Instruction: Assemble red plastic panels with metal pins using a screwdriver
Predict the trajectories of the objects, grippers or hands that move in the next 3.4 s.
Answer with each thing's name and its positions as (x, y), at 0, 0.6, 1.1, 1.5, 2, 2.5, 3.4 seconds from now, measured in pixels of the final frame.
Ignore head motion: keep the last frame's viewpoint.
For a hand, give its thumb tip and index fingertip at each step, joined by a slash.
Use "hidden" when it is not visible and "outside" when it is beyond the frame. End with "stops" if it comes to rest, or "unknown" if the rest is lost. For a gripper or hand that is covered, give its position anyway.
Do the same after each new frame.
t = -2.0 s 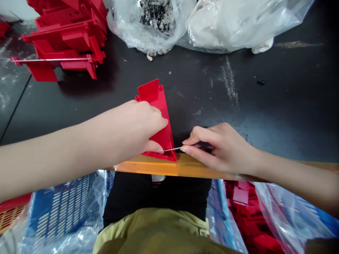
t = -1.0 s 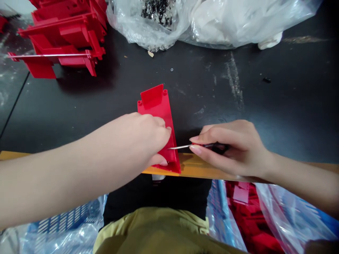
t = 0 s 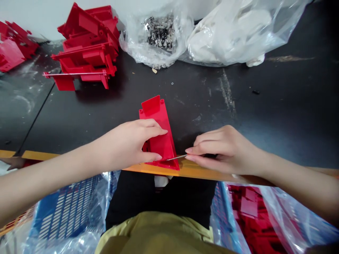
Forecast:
red plastic panel: (158, 134) (157, 130) (157, 129) (157, 129) (156, 130) (156, 129) (154, 125)
purple-handled screwdriver: (193, 155) (191, 150) (189, 152) (186, 153) (185, 153) (186, 152) (184, 146)
left hand: (159, 155)/(166, 133) (163, 152)/(161, 133) (162, 152)/(159, 134) (156, 148)/(157, 135) (155, 147)/(155, 136) (161, 151)/(153, 135) (156, 142)/(149, 136)
right hand: (189, 155)/(193, 159) (185, 149)/(192, 153) (185, 152)/(192, 156) (182, 152)/(189, 157) (182, 153)/(186, 157) (181, 151)/(186, 154) (178, 145)/(185, 152)

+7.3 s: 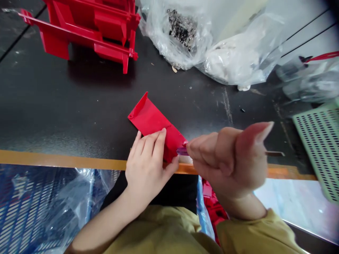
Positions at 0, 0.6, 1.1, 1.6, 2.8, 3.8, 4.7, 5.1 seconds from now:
purple-handled screwdriver: (225, 152) (222, 159) (219, 166) (218, 158) (266, 150) (219, 133) (217, 138) (256, 123)

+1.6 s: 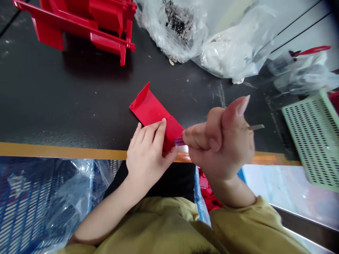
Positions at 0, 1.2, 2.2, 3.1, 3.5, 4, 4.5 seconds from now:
purple-handled screwdriver: (216, 135) (258, 125) (217, 113) (215, 119) (250, 102) (219, 116) (247, 106)

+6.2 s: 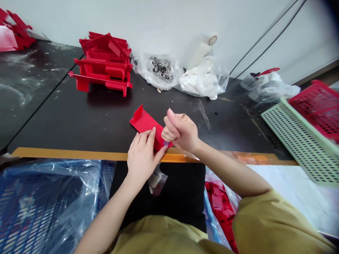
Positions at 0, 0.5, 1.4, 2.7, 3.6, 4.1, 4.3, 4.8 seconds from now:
purple-handled screwdriver: (174, 130) (173, 131) (190, 115) (191, 143) (188, 123) (187, 122) (183, 126) (196, 123)
left hand: (164, 145)/(156, 131) (164, 145)/(156, 132) (163, 143)/(154, 128) (164, 146)/(157, 132) (165, 146)/(157, 130) (165, 145)/(159, 130) (165, 144)/(159, 131) (166, 151)/(163, 138)
right hand: (167, 108)/(181, 135) (165, 111)/(176, 137) (201, 90)/(195, 127) (193, 117)/(182, 141) (189, 97)/(188, 129) (186, 103)/(187, 135) (180, 112)/(184, 139) (202, 100)/(196, 130)

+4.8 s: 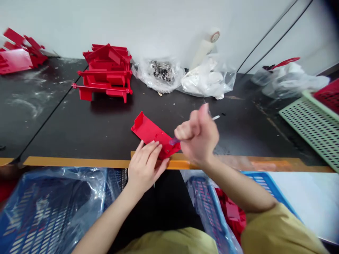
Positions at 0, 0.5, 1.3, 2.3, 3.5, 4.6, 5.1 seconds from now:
purple-handled screwdriver: (194, 129) (189, 133) (180, 117) (175, 122) (186, 128) (184, 127) (174, 131)
left hand: (167, 157)/(162, 144) (162, 160)/(169, 150) (162, 159)/(169, 148) (163, 158)/(169, 149) stops
right hand: (199, 104)/(196, 137) (183, 109)/(187, 139) (172, 94)/(183, 121) (162, 106)/(176, 130) (180, 125)/(192, 145) (179, 112)/(190, 137) (165, 126)/(180, 142)

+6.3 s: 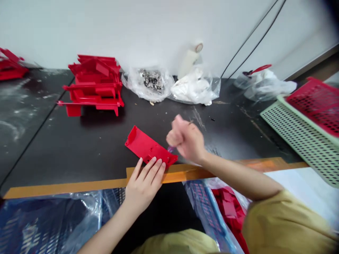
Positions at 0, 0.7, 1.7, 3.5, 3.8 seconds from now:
red plastic panel: (150, 149) outside outside hidden hidden
purple-handled screwdriver: (181, 135) (243, 232) hidden hidden (258, 134)
red plastic panel: (89, 108) (89, 108) (89, 108) (89, 108) (101, 118)
left hand: (160, 175)/(164, 164) outside (210, 196)/(202, 199) (139, 127)/(143, 116) (114, 119)/(117, 112)
right hand: (176, 117)/(184, 142) outside/(195, 221) (233, 206)/(210, 203) (284, 229)/(270, 217) (252, 137)/(235, 126)

